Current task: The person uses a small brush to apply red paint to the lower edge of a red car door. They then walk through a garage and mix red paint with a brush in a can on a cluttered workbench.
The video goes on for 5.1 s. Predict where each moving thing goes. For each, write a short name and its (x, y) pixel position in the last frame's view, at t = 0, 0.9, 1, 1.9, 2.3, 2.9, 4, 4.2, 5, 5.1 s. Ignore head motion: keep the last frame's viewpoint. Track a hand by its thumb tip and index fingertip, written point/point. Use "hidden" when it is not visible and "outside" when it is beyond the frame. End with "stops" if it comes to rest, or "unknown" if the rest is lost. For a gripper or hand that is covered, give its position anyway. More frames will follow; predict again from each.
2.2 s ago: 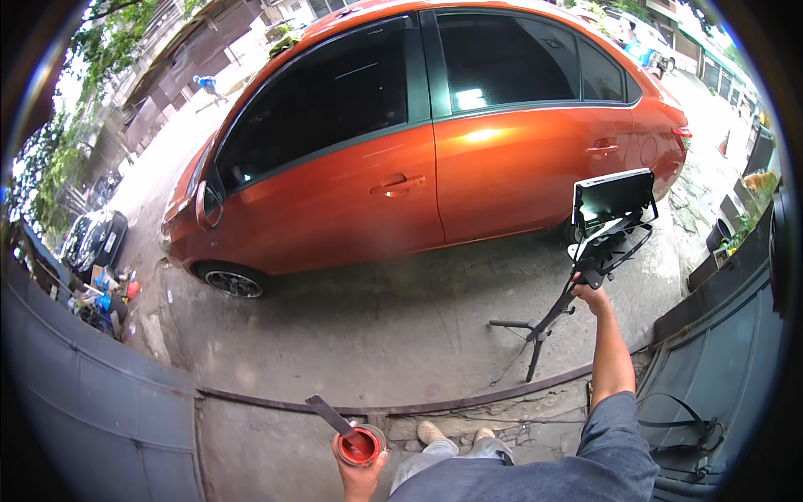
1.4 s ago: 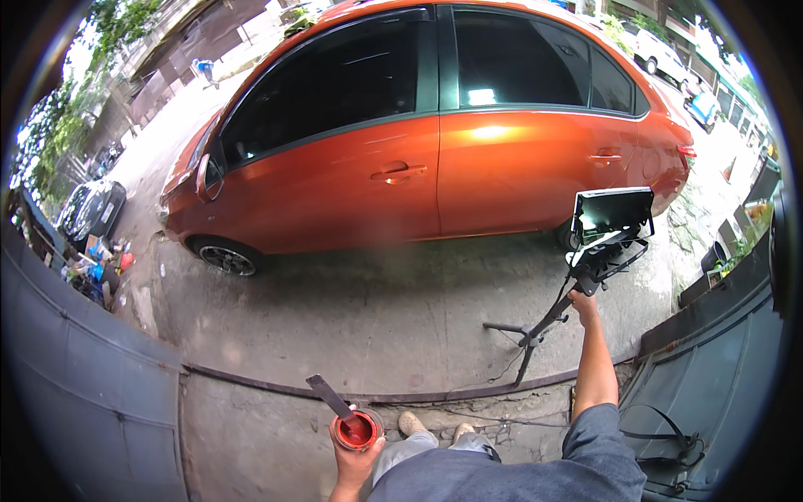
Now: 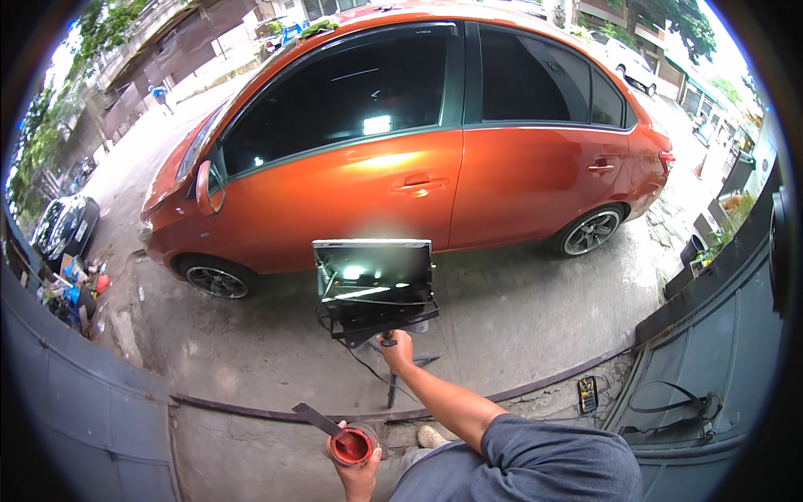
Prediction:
work light on black tripod stand: (376, 314) (346, 312) (346, 313) (364, 308) stops
small jar of red paint: (353, 447) (349, 436) (350, 436) (501, 291) (534, 243) (483, 195) (467, 176) stops
flat metal stirring stick: (321, 423) (333, 410) (336, 410) (493, 267) (540, 199) (489, 164) (468, 140) stops
left hand: (380, 452)/(338, 430) (377, 448)/(341, 414) (382, 448)/(346, 413) (516, 304)/(491, 277) (543, 258)/(524, 225) (495, 202)/(469, 187) (478, 179)/(457, 173) stops
right hand: (378, 336)/(384, 340) (367, 343)/(375, 335) (376, 344)/(383, 335) (547, 324)/(547, 321) (544, 201)/(542, 195) (492, 160)/(492, 158) (470, 122)/(471, 126) (471, 120)/(473, 124) (467, 124)/(469, 127) (470, 127)/(472, 130)

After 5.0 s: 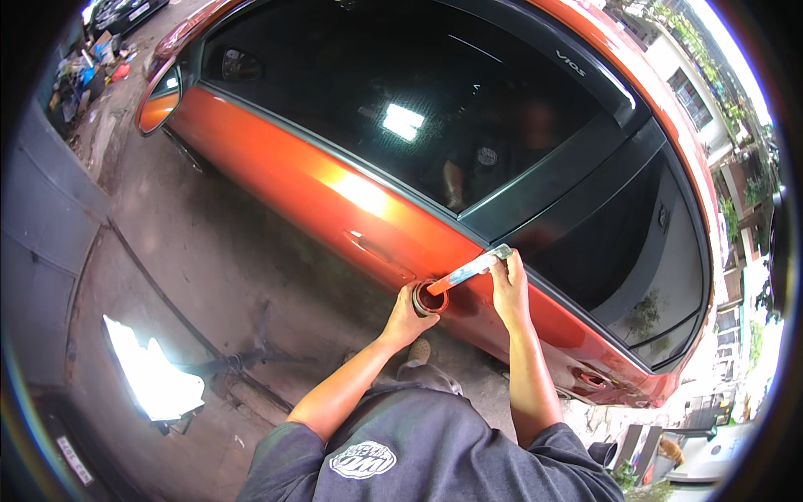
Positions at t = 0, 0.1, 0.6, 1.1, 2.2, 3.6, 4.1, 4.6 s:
small jar of red paint: (429, 299) (429, 302) (405, 322) (390, 323) (423, 303) (407, 297) (394, 295) (390, 304)
flat metal stirring stick: (468, 271) (466, 279) (421, 334) (401, 332) (454, 287) (425, 283) (417, 288) (428, 302)
left hand: (435, 317)/(419, 282) (438, 323)/(421, 286) (420, 336)/(395, 304) (400, 331)/(384, 309) (427, 319)/(419, 291) (413, 312)/(402, 285) (402, 310)/(389, 286) (398, 317)/(384, 293)
right hand: (490, 257)/(490, 261) (486, 269)/(486, 272) (432, 348)/(429, 333) (404, 341)/(402, 335) (475, 284)/(473, 276) (439, 277)/(440, 271) (438, 285)/(436, 283) (453, 310)/(451, 305)

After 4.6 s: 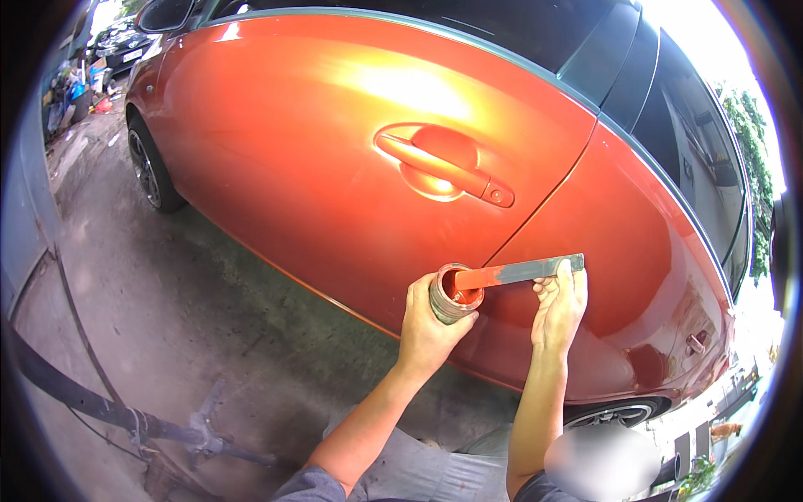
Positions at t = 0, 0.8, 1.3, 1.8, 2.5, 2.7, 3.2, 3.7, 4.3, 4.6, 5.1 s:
small jar of red paint: (455, 292) (424, 357) (401, 378) (403, 380) (404, 379) (403, 379) (405, 379) (405, 378) (427, 335) (452, 302) (458, 292)
flat metal stirring stick: (519, 271) (453, 343) (420, 372) (427, 372) (431, 365) (427, 370) (424, 374) (422, 375) (468, 322) (511, 270) (519, 249)
left hand: (474, 315)/(443, 274) (438, 370)/(410, 336) (414, 387)/(388, 360) (417, 389)/(391, 362) (418, 389)/(390, 363) (419, 390)/(391, 363) (419, 390)/(393, 362) (419, 389)/(393, 362) (438, 351)/(417, 318) (463, 325)/(443, 286) (470, 315)/(449, 276)
right hand: (568, 262)/(561, 257) (465, 339)/(468, 332) (424, 379)/(422, 370) (434, 380)/(431, 372) (434, 373)/(432, 366) (434, 374)/(433, 368) (432, 376)/(430, 369) (429, 377)/(428, 370) (488, 312)/(487, 312) (551, 249)/(547, 254) (564, 223)/(558, 224)

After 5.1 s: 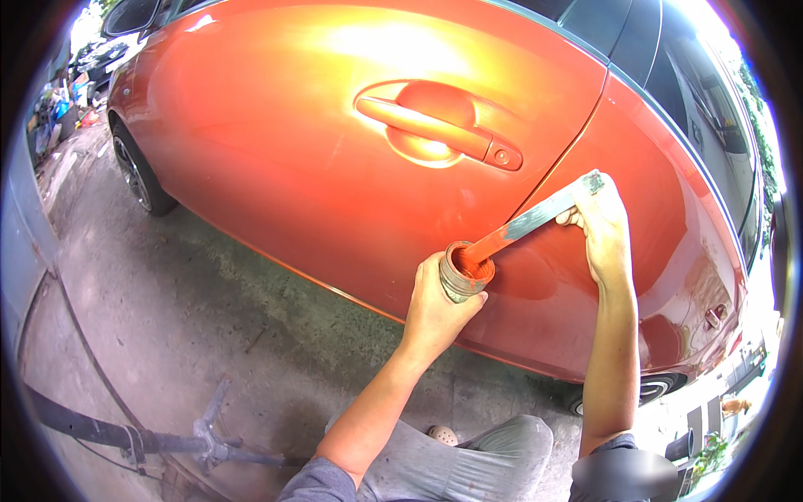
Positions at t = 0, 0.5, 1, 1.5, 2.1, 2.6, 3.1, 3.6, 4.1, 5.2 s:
small jar of red paint: (465, 271) (465, 273) (471, 267) (472, 283) (488, 307) (464, 360) (441, 390) (431, 388) stops
flat metal stirring stick: (532, 218) (534, 218) (543, 210) (532, 214) (527, 233) (511, 305) (486, 352) (451, 377) stops
left hand: (481, 297)/(455, 254) (480, 298)/(455, 254) (483, 291)/(456, 251) (484, 305)/(463, 267) (503, 332)/(482, 284) (479, 382)/(455, 337) (455, 406)/(428, 367) (449, 401)/(419, 366) stops
right hand: (582, 188)/(575, 188) (582, 188)/(574, 187) (587, 180)/(578, 175) (553, 169)/(547, 177) (541, 178)/(539, 188) (537, 262)/(529, 267) (513, 322)/(509, 324) (457, 380)/(456, 370) stops

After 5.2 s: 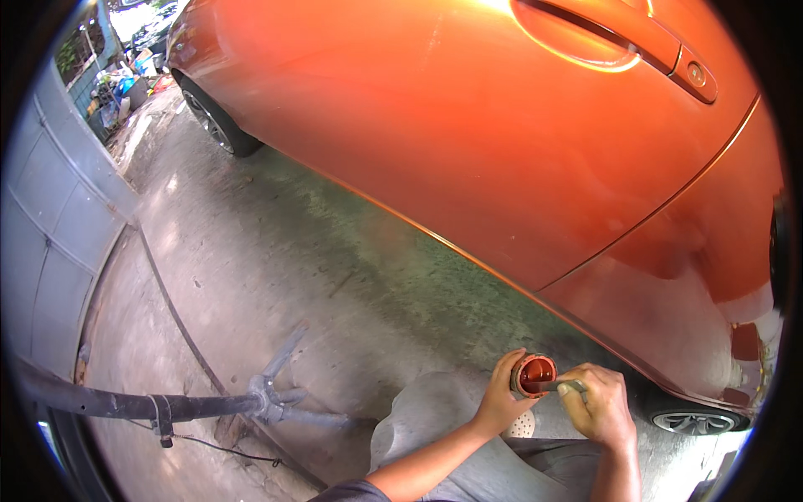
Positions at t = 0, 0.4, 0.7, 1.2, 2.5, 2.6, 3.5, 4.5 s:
small jar of red paint: (533, 375) (534, 374) (534, 374) (534, 374) (526, 377) (526, 377) (508, 376) (508, 373)
flat metal stirring stick: (556, 385) (564, 373) (563, 374) (565, 369) (560, 383) (561, 380) (532, 396) (534, 371)
left hand: (543, 393)/(525, 350) (541, 392)/(524, 350) (541, 391)/(522, 349) (541, 391)/(521, 349) (539, 392)/(518, 350) (539, 392)/(518, 350) (531, 387)/(494, 353) (519, 390)/(499, 350)
right hand: (563, 388)/(566, 381) (564, 383)/(569, 375) (561, 382)/(565, 374) (565, 377)/(569, 371) (561, 391)/(563, 380) (561, 391)/(563, 380) (539, 400)/(541, 388) (538, 379)/(536, 370)

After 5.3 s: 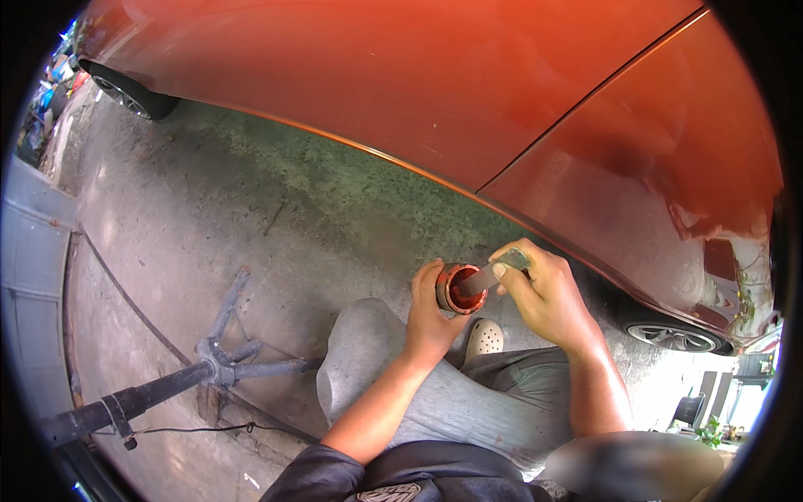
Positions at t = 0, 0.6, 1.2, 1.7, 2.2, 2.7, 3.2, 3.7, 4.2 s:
flat metal stirring stick: (491, 274) (492, 276) (492, 286) (493, 279) (490, 294) (501, 277) (504, 293) (496, 309) (488, 311)
right hand: (499, 275)/(497, 267) (498, 291)/(493, 278) (499, 296)/(493, 284) (497, 294)/(496, 282) (498, 303)/(495, 290) (508, 286)/(504, 273) (509, 308)/(504, 296) (506, 314)/(502, 303) (503, 312)/(500, 305)

